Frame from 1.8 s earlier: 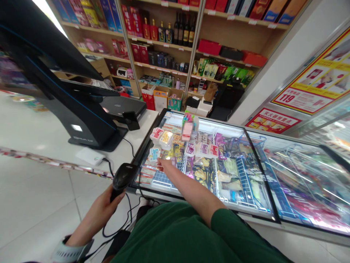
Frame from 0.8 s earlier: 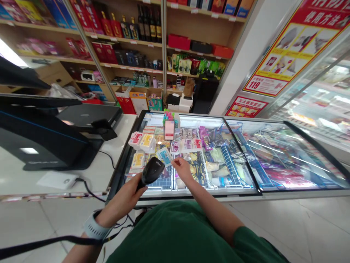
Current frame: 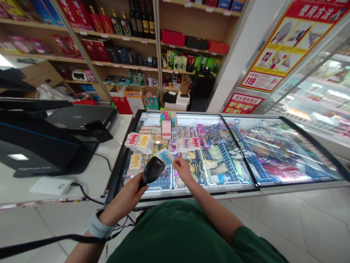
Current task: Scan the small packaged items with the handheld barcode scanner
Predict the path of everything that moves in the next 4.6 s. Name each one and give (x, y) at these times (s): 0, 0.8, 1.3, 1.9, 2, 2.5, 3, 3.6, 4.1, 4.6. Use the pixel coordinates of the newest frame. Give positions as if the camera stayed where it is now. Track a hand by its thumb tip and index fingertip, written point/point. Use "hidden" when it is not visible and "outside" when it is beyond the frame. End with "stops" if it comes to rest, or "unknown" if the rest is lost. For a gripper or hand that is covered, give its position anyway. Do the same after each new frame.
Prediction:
black handheld barcode scanner: (153, 170) (153, 168) (125, 171) (94, 185) (93, 187) (94, 187) (137, 177) (146, 175) (145, 174) (141, 177)
clear pack with blue label: (165, 157) (170, 153) (174, 146) (174, 147) (174, 147) (174, 147) (174, 147) (174, 147) (174, 147) hidden
clear pack with yellow label: (136, 161) (136, 161) (136, 161) (136, 161) (136, 161) (143, 162) (158, 159) (162, 159) (167, 154) (175, 147)
left hand: (147, 184)/(149, 174) (147, 182)/(149, 171) (128, 185)/(125, 178) (105, 195)/(104, 190) (103, 197)/(102, 191) (104, 200)/(102, 193) (132, 193)/(133, 181) (140, 190)/(142, 178) (140, 189)/(141, 177) (137, 193)/(137, 180)
right hand: (173, 163)/(173, 164) (176, 158)/(176, 160) (177, 153)/(177, 154) (140, 168)/(144, 169) (136, 167)/(139, 169) (149, 167)/(149, 168) (168, 163)/(167, 163) (172, 164)/(171, 163) (175, 159)/(174, 161) (179, 153)/(178, 155)

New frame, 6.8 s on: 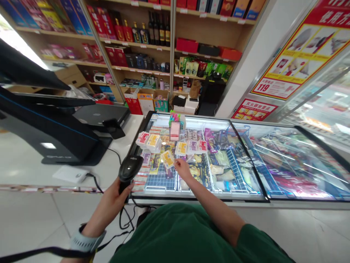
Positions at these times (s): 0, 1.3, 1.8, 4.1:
black handheld barcode scanner: (130, 169) (165, 167) (160, 169) (102, 184)
clear pack with yellow label: (167, 159) (182, 155) (183, 147) (183, 146)
left hand: (134, 183)/(132, 176) (159, 181)/(160, 173) (155, 183)/(156, 172) (112, 196)/(109, 191)
right hand: (174, 164)/(173, 162) (188, 161)/(187, 159) (187, 152)/(188, 153) (139, 172)/(137, 163)

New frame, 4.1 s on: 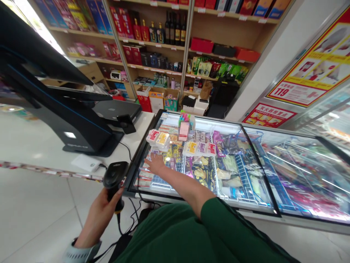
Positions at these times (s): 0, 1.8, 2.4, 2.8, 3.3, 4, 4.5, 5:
black handheld barcode scanner: (115, 176) (119, 172) (161, 168) (175, 168) (179, 168) (164, 168) (150, 168) (128, 173)
clear pack with purple label: (154, 153) (157, 157) (182, 158) (190, 157) (193, 157) (204, 147) stops
left hand: (124, 188)/(121, 183) (126, 183)/(123, 178) (159, 183)/(157, 173) (171, 183)/(171, 173) (175, 181)/(176, 171) (163, 182)/(162, 172) (151, 183)/(149, 177) (131, 187)/(129, 183)
right hand: (148, 168)/(146, 160) (159, 166)/(164, 157) (187, 168)/(189, 158) (193, 167)/(196, 158) (196, 167)/(200, 157) (201, 153)/(211, 151) (202, 153)/(205, 152) (168, 146)/(169, 150)

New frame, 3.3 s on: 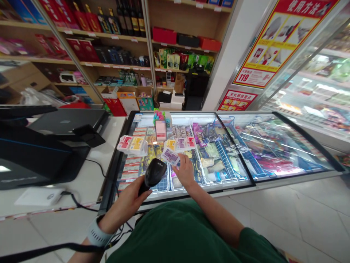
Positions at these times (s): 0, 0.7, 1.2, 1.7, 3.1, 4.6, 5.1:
black handheld barcode scanner: (155, 173) (138, 177) (121, 183) (91, 198) hidden (134, 185) (130, 187)
clear pack with purple label: (171, 156) (182, 143) stops
clear pack with yellow label: (137, 144) (137, 144) (137, 144) (137, 144) (147, 148) (177, 164) (180, 159)
left hand: (151, 189)/(152, 178) (138, 194)/(138, 183) (124, 199)/(122, 192) (98, 213)/(97, 207) unknown
right hand: (175, 165)/(178, 155) (180, 149)/(189, 145) (180, 150)/(183, 147) (143, 151)/(146, 154) (153, 153)/(154, 153) (181, 167)/(183, 168) (183, 163)/(184, 166)

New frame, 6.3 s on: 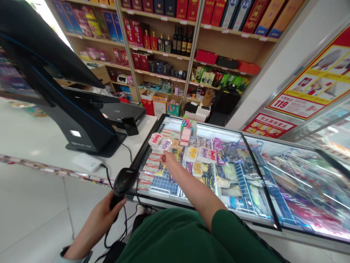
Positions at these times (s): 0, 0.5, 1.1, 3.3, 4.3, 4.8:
black handheld barcode scanner: (125, 181) (151, 176) (170, 177) (133, 178) (162, 173) (159, 172)
clear pack with purple label: (165, 145) (176, 156) (181, 165) hidden (198, 167) (198, 167)
clear pack with purple label: hidden (167, 145) (167, 145) hidden (172, 160) (173, 165)
left hand: (127, 198)/(125, 194) (148, 191)/(148, 182) (165, 190)/(166, 180) (132, 193)/(133, 186) (155, 185)/(160, 176) (151, 182)/(156, 173)
right hand: (165, 151)/(165, 153) (178, 165)/(179, 166) (185, 174)/(186, 174) unknown

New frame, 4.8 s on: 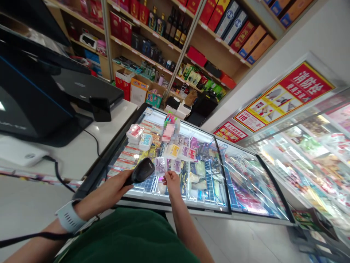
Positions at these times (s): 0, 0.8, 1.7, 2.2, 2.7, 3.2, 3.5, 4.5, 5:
black handheld barcode scanner: (142, 171) (125, 161) (93, 170) (111, 168) (144, 172) (149, 177) (150, 179) (134, 168) (118, 167)
clear pack with purple label: (161, 165) hidden hidden (172, 166) stops
clear pack with blue label: (146, 140) (146, 140) (144, 140) (152, 148) (159, 164) (163, 167) (163, 167) (179, 167) (178, 166)
left hand: (133, 184)/(138, 172) (123, 176)/(122, 169) (91, 187)/(91, 177) (106, 185)/(106, 173) (134, 185)/(138, 174) (141, 190)/(143, 178) (140, 192)/(143, 179) (128, 183)/(128, 172) (113, 182)/(113, 171)

